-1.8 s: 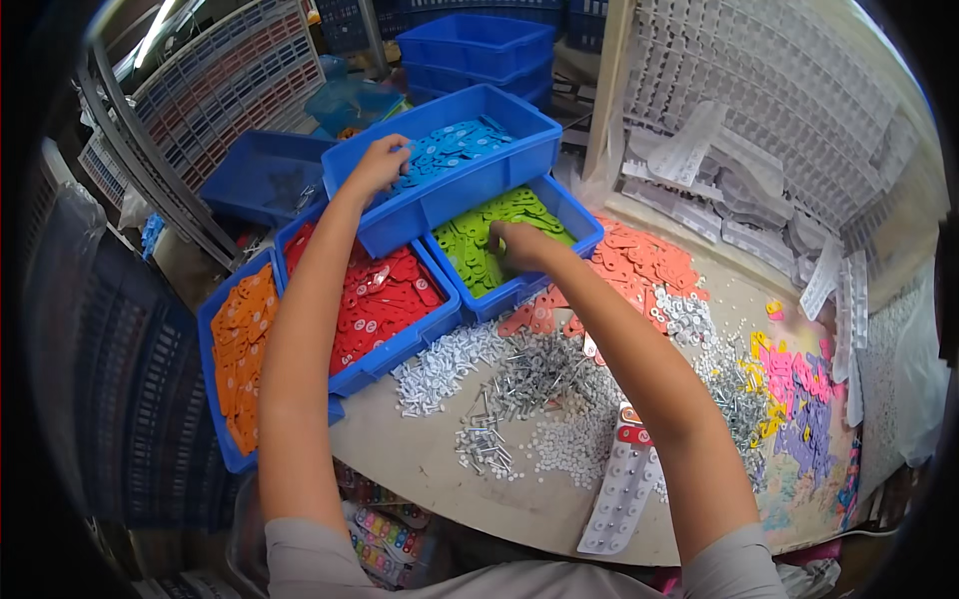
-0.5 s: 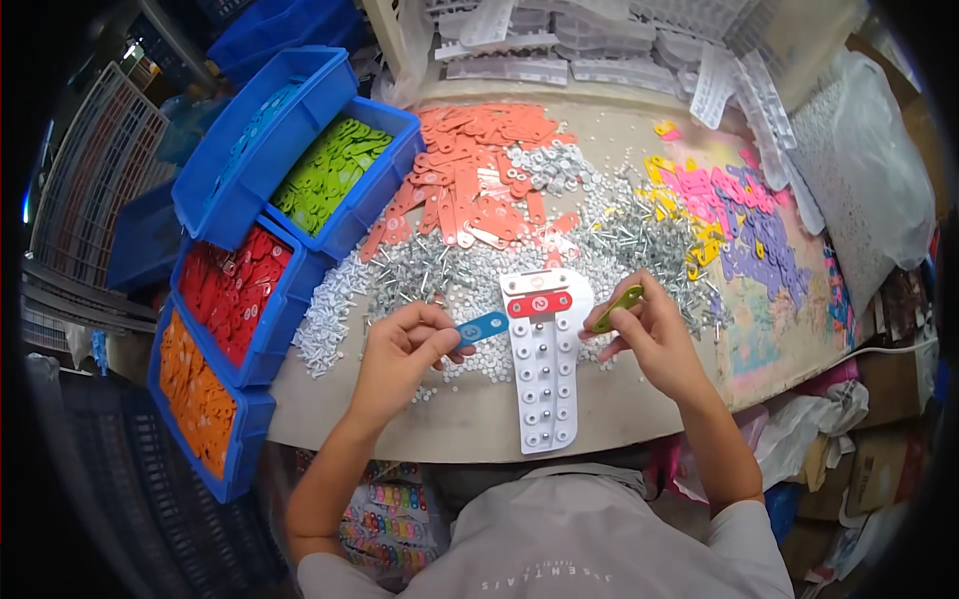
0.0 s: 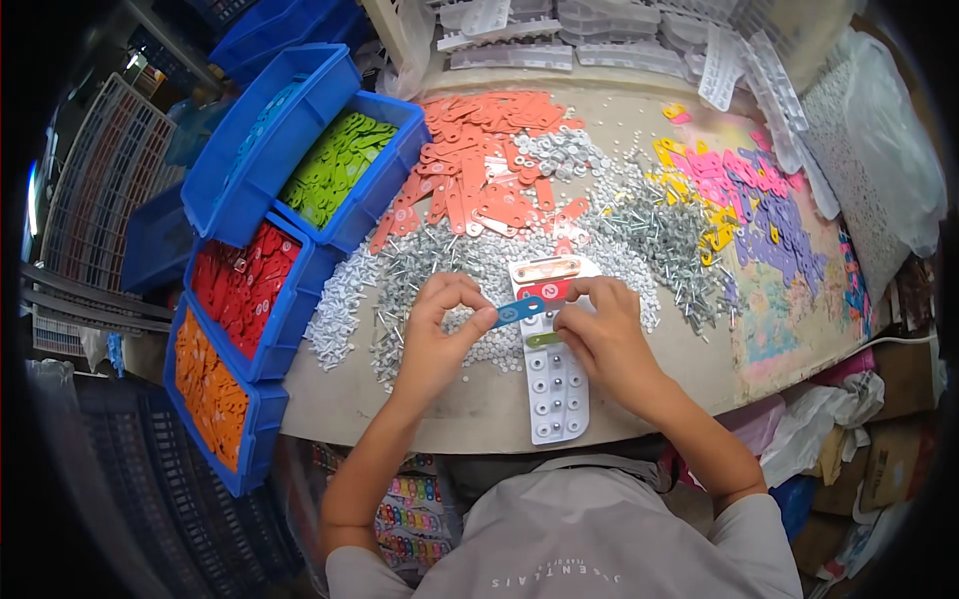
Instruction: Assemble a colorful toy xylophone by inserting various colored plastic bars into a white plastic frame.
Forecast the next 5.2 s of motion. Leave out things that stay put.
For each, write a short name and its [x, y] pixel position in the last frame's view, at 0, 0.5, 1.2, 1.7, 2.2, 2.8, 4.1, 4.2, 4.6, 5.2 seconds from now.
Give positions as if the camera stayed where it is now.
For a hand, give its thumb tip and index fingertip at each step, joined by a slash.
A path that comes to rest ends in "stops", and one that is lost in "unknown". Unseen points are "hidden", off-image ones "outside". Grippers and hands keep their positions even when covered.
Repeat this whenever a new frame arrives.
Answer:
blue xylophone bar: [515, 311] [553, 311] stops
salmon xylophone bar: hidden hidden hidden hidden [535, 291] [555, 349] [555, 360] stops
yellow xylophone bar: hidden hidden hidden hidden hidden [682, 129] [556, 384] stops
left hand: [492, 315]/[484, 313] [536, 317]/[526, 309] [540, 310]/[532, 278] [486, 228]/[488, 220] [518, 277]/[529, 281] [544, 351]/[537, 350] [547, 385]/[524, 352] [542, 384]/[517, 350] [530, 395]/[500, 365] [504, 389]/[490, 373]
right hand: [565, 336]/[566, 328] [565, 335]/[579, 288] [564, 337]/[577, 291] [597, 304]/[608, 277] [697, 180]/[697, 178] [678, 142]/[687, 137] [576, 374]/[583, 370] [575, 380]/[585, 374] [608, 356]/[618, 347] [688, 135]/[685, 123]

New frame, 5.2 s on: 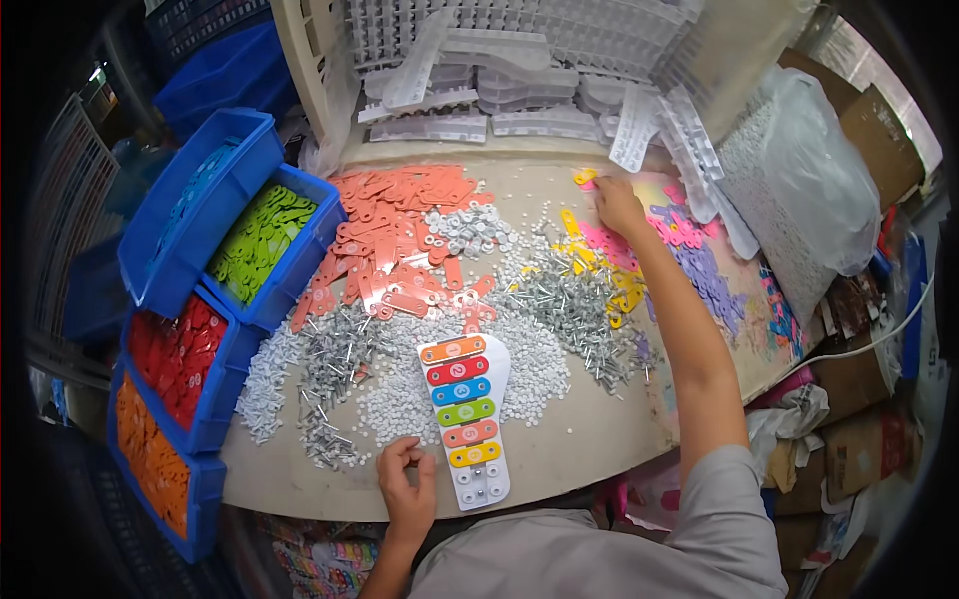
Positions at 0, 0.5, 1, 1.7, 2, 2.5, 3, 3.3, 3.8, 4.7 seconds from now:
pink xylophone bar: hidden [583, 203] [496, 428] [477, 473] stops
purple xylophone bar: hidden hidden hidden hidden hidden hidden [671, 272] [534, 450] [482, 494] [482, 493]
left hand: [426, 457]/[412, 443] [426, 454]/[416, 441] [434, 463]/[419, 446] [457, 474]/[431, 441] [432, 475]/[412, 454] [431, 466]/[419, 451] [421, 468]/[413, 454] [433, 477]/[417, 460] [472, 490]/[444, 460] [276, 420]/[270, 419]
right hand: [600, 195]/[597, 183] [590, 203]/[595, 200] [530, 413]/[521, 405] [493, 469]/[511, 455] [627, 315]/[630, 309] [660, 266]/[662, 263] [673, 269]/[673, 268] [558, 440]/[548, 430] [501, 485]/[506, 477] [549, 440]/[552, 448]

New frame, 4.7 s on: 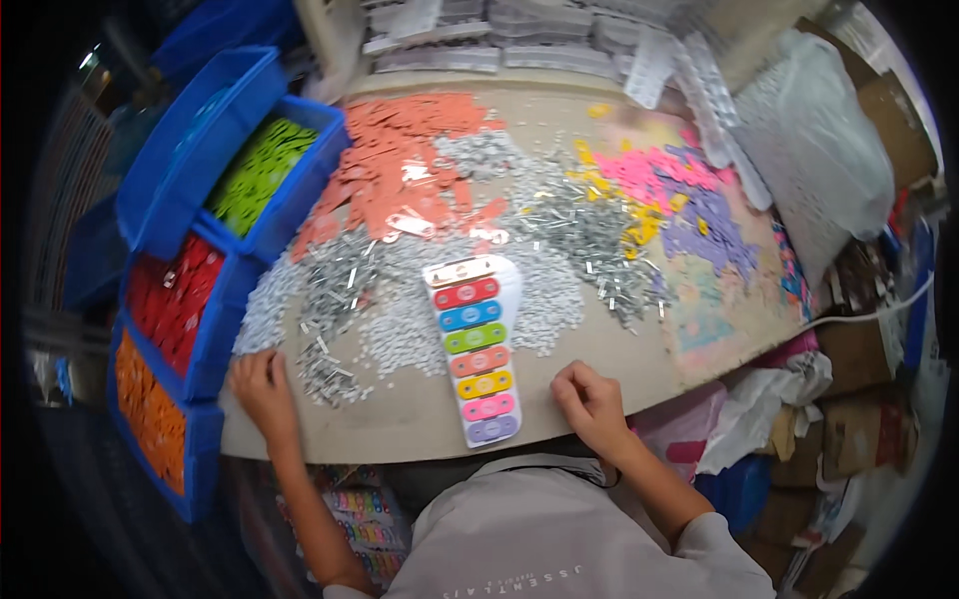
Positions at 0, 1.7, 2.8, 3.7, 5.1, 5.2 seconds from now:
left hand: [279, 356]/[273, 356] [415, 395]/[415, 389] [417, 395]/[417, 390] [418, 317]/[424, 311] [465, 265]/[450, 278] [465, 268]/[450, 278]
right hand: [565, 376]/[567, 385] [649, 269]/[648, 258] [641, 251]/[641, 242] [585, 271]/[587, 273] [495, 263]/[521, 271] [496, 262]/[523, 272]

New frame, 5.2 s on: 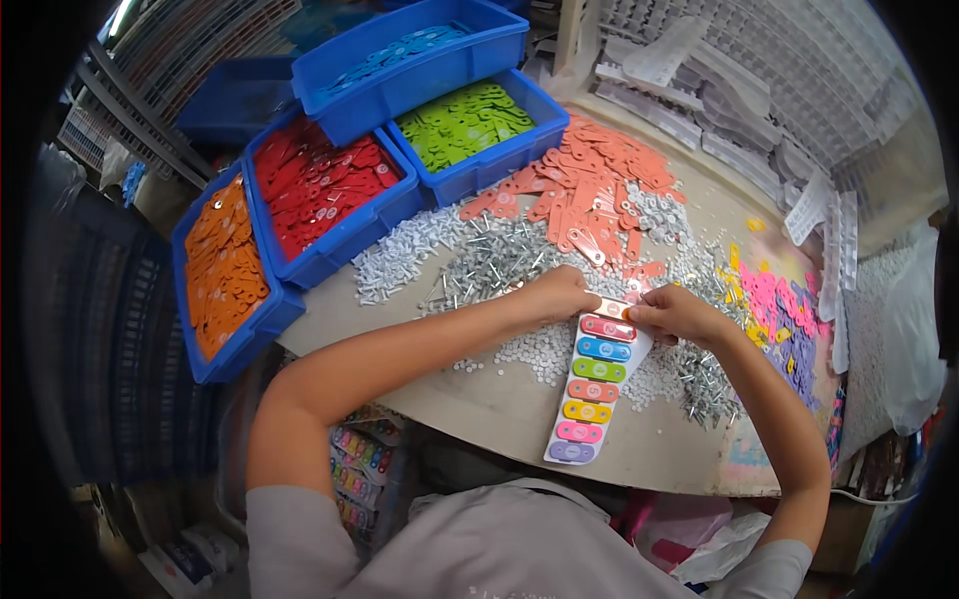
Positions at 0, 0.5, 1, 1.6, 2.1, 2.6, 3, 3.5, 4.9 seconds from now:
left hand: [599, 303]/[583, 306] [486, 229]/[486, 221] [437, 233]/[432, 234] [544, 328]/[546, 322] [581, 318]/[582, 320] [587, 318]/[585, 323] [590, 317]/[574, 308] [600, 328]/[583, 314] [452, 238]/[455, 240]
right hand: [628, 312]/[644, 331] [706, 318]/[705, 324] [730, 372]/[734, 370] [728, 367]/[730, 363] [644, 336]/[643, 326] [638, 331]/[645, 326] [634, 329]/[655, 316] [626, 334]/[636, 335] [718, 355]/[722, 355]

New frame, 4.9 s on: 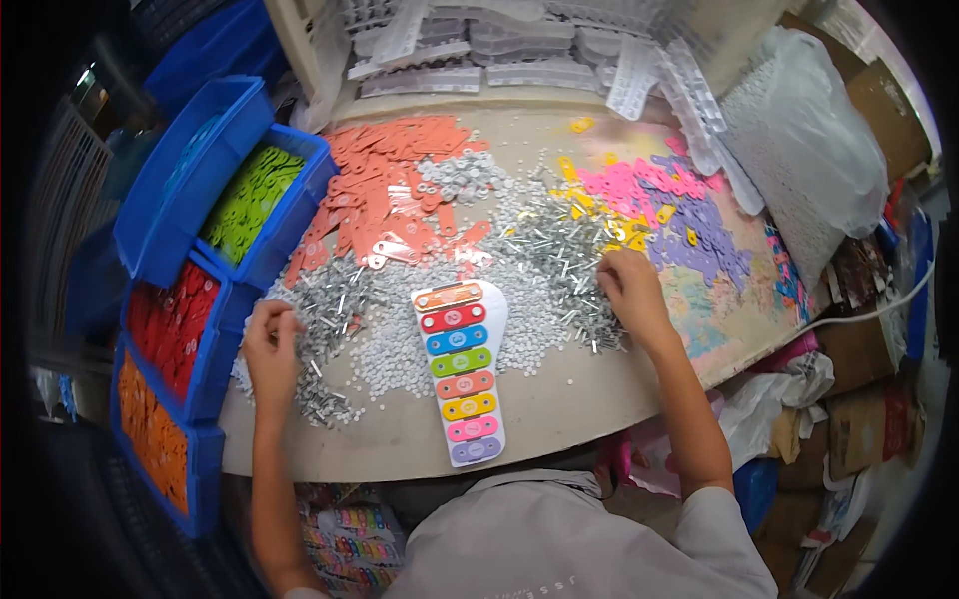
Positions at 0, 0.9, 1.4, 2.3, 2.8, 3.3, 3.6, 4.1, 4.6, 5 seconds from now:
small white pin: hidden hidden hidden hidden hidden hidden hidden [416, 388] [435, 351] [443, 361]
left hand: [286, 311]/[291, 310] [437, 340]/[443, 338] [461, 330]/[445, 305] [316, 300]/[315, 295] [286, 317]/[285, 315] [303, 354]/[303, 354] [404, 405]/[400, 402] [404, 383]/[407, 378] [433, 350]/[440, 347] [446, 362]/[451, 358]
right hand: [602, 272]/[606, 269] [498, 326]/[502, 327] [490, 326]/[504, 283] [567, 274]/[565, 267] [599, 317]/[600, 304] [616, 325]/[614, 312] [591, 303]/[592, 294] [607, 295]/[611, 292] [509, 345]/[507, 341] [503, 360]/[501, 352]

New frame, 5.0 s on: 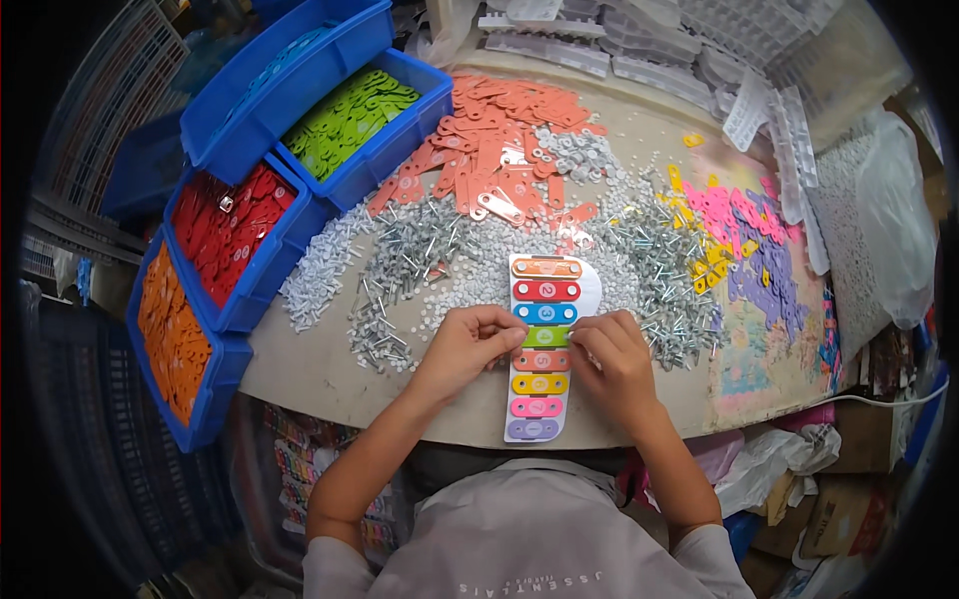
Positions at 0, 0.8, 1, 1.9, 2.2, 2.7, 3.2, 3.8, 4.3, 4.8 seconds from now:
left hand: [522, 334]/[525, 331] [528, 334]/[512, 317] [526, 332]/[513, 317] [359, 258]/[358, 251] [353, 250]/[349, 240] [500, 357]/[506, 352] [523, 356]/[514, 333] [532, 359]/[522, 330] [513, 370]/[500, 333] [325, 276]/[320, 270]
right hand: [578, 347]/[582, 338] [558, 335]/[562, 332] [566, 337]/[570, 338] [676, 323]/[681, 325] [672, 333]/[676, 334] [581, 369]/[584, 364] [570, 359]/[587, 360] [551, 363]/[563, 385] [580, 358]/[581, 373] [572, 379]/[572, 381]

